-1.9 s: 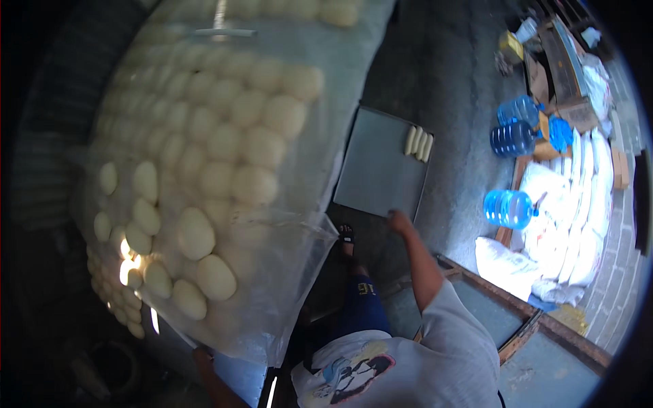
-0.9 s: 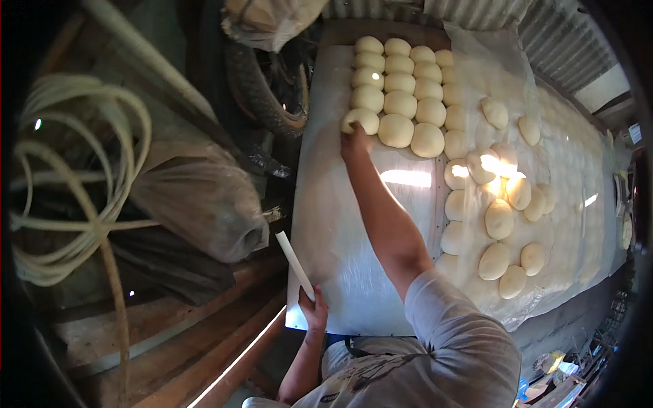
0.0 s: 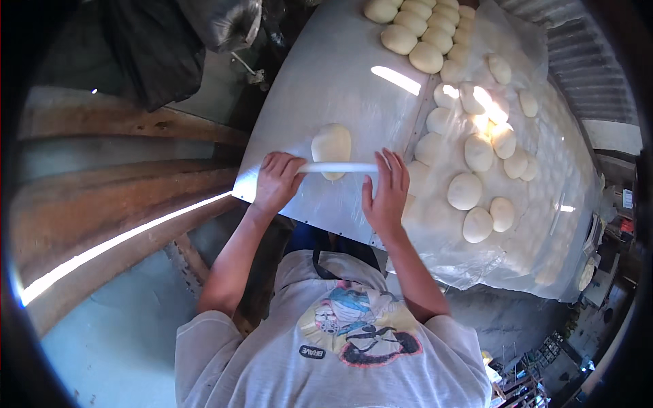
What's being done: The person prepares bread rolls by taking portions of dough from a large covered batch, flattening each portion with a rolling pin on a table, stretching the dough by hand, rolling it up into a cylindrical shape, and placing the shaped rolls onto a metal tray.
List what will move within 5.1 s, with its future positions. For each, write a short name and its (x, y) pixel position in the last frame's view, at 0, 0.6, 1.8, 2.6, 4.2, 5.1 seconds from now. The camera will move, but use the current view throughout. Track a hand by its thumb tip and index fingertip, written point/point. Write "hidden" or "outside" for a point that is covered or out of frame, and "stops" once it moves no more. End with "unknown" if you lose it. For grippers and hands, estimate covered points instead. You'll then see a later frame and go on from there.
white rolling pin: (335, 167) (336, 104) (329, 188) (412, 131) stops
dough portion: (332, 151) (333, 105) (334, 124) (333, 121) (335, 106) (337, 105)
left hand: (298, 176)/(299, 164) (319, 88)/(315, 70) (314, 175)/(302, 147) (322, 85)/(317, 58) (332, 183)/(332, 162) (333, 67)/(338, 61)
right hand: (366, 183)/(375, 165) (362, 82)/(371, 68) (343, 182)/(361, 159) (346, 76)/(350, 62) (347, 184)/(345, 167) (348, 69)/(348, 68)

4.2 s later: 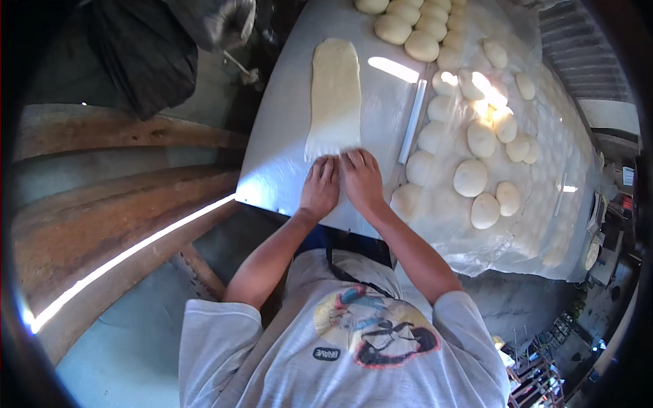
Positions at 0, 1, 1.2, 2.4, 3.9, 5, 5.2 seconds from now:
dough portion: (335, 100) (336, 109) (336, 104) (336, 128) (334, 140) (333, 153) (341, 114)
left hand: (336, 179)/(334, 158) (328, 60)/(332, 55) (322, 60)/(330, 55) (319, 162)/(316, 129) (348, 145)/(337, 117) (318, 144)/(302, 113) (314, 95)/(298, 73)
right hand: (352, 179)/(349, 161) (344, 62)/(343, 61) (348, 59)/(344, 58) (350, 151)/(354, 127) (329, 138)/(337, 113) (350, 153)/(372, 131) (367, 98)/(388, 83)

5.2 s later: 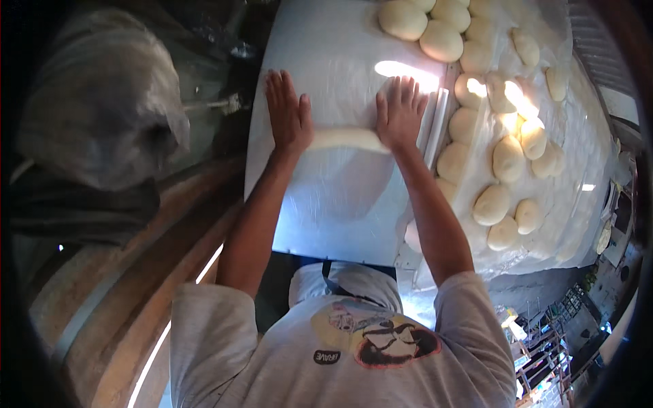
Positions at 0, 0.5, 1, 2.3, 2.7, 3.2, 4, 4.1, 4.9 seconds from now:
white rolling pin: (436, 133) (436, 133) (436, 133) (288, 134) (291, 148) (295, 136) (339, 126) (340, 119) (336, 159)
dough portion: (346, 138) (339, 180) (361, 252) hidden hidden hidden hidden hidden hidden
dough portion: (402, 19) (402, 19) (402, 19) (402, 19) (402, 18) (392, 218) (337, 158) (338, 154) (338, 136)
left hand: (311, 117)/(287, 91) (266, 204)/(259, 184) (304, 153)/(304, 140) (285, 156)/(272, 160) (304, 172)/(295, 176) (303, 168)/(294, 167) (310, 102)/(298, 74) (313, 91)/(302, 61) (321, 128)/(300, 113)
right hand: (376, 113)/(400, 90) (374, 195)/(382, 165) (358, 282)/(353, 265) (455, 297)/(446, 289) (387, 22)/(391, 29) (411, 200)/(407, 194) (375, 101)/(391, 84) (373, 88)/(391, 67) (358, 122)/(381, 90)

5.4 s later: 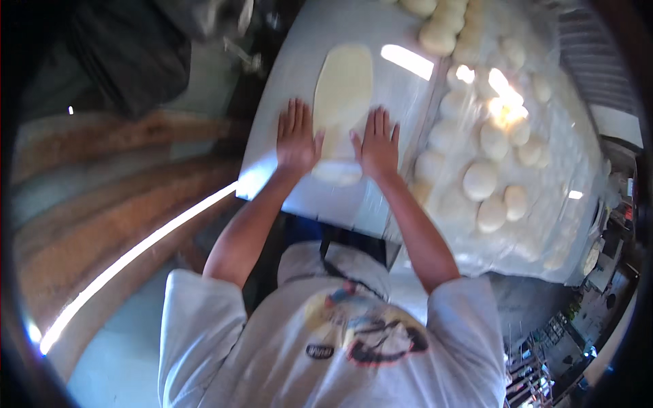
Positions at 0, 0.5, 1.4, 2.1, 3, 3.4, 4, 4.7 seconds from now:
white rolling pin: (338, 166) (397, 112) (431, 114) stops
dough portion: (343, 114) (341, 123) (363, 76) (349, 91) (350, 88) (349, 90) (349, 102) (345, 122)
left hand: (320, 150)/(304, 120) (303, 158)/(289, 134) (331, 23)/(339, 19) (322, 177)/(321, 155) (347, 31)/(349, 23) (333, 47)/(339, 44) (342, 103)/(339, 68) (323, 141)/(323, 109)
right hand: (353, 150)/(376, 126) (398, 163)/(406, 144) (421, 40)/(408, 32) (373, 188)/(368, 168) (375, 34)/(374, 27) (368, 45)/(368, 45) (353, 93)/(369, 67) (362, 127)/(371, 117)

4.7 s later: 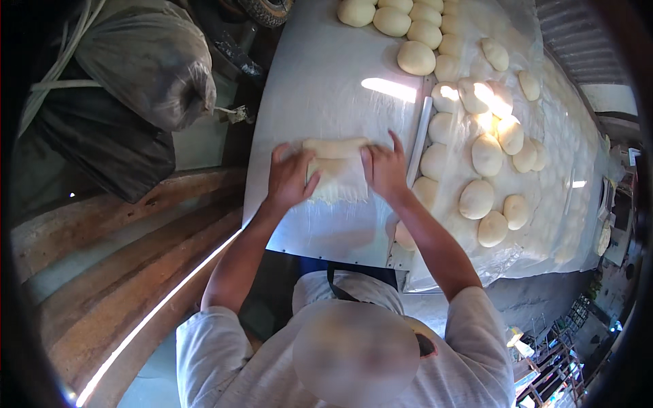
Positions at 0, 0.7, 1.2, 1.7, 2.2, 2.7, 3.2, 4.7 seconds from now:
white rolling pin: (419, 141) (419, 141) (419, 141) (419, 141) (419, 141) (419, 141) (419, 141) (330, 161)
dough portion: (336, 163) (340, 200) (337, 150) (336, 147) (337, 136) (341, 139) (332, 180) (498, 281)
left hand: (317, 183)/(313, 151) (320, 221)/(318, 195) (319, 149)/(319, 136) (346, 134)/(323, 99) (313, 126)/(292, 98) (315, 128)/(297, 102) (259, 201)/(254, 185) (303, 166)/(286, 162)
right hand: (353, 165)/(361, 152) (359, 217)/(362, 196) (352, 140)/(346, 125) (332, 127)/(343, 98) (356, 118)/(377, 98) (369, 120)/(386, 102) (364, 191)/(367, 162) (438, 292)/(434, 290)

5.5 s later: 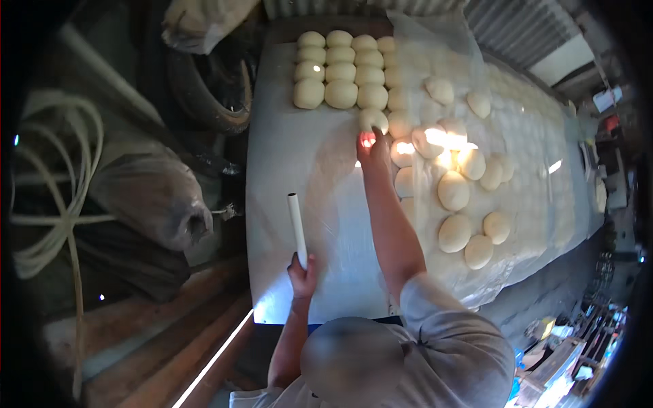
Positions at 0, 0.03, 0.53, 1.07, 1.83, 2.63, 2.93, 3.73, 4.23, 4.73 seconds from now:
white rolling pin: (298, 232) (295, 231) (271, 279) (305, 226) (286, 169) (332, 297) (336, 265) (367, 225) stops
dough portion: (373, 122) (375, 129) (332, 270) (313, 242) (306, 220) (316, 245) (317, 248) (312, 244) (301, 253) (309, 221)
left hand: (308, 255)/(305, 258) (307, 255)/(305, 259) (280, 283)/(273, 279) (284, 212)/(271, 196) (290, 210)/(277, 210) (319, 285)/(297, 267) (312, 304)/(292, 290) (289, 197)/(288, 194) (232, 191)/(239, 187) (313, 285)/(313, 270)
right hand: (371, 129)/(368, 131) (377, 139)/(374, 139) (346, 272)/(341, 264) (329, 199)/(332, 178) (310, 161)/(317, 137) (349, 278)/(355, 253) (372, 278)/(371, 261) (325, 189)/(320, 185) (337, 184)/(322, 176) (359, 266)/(346, 253)

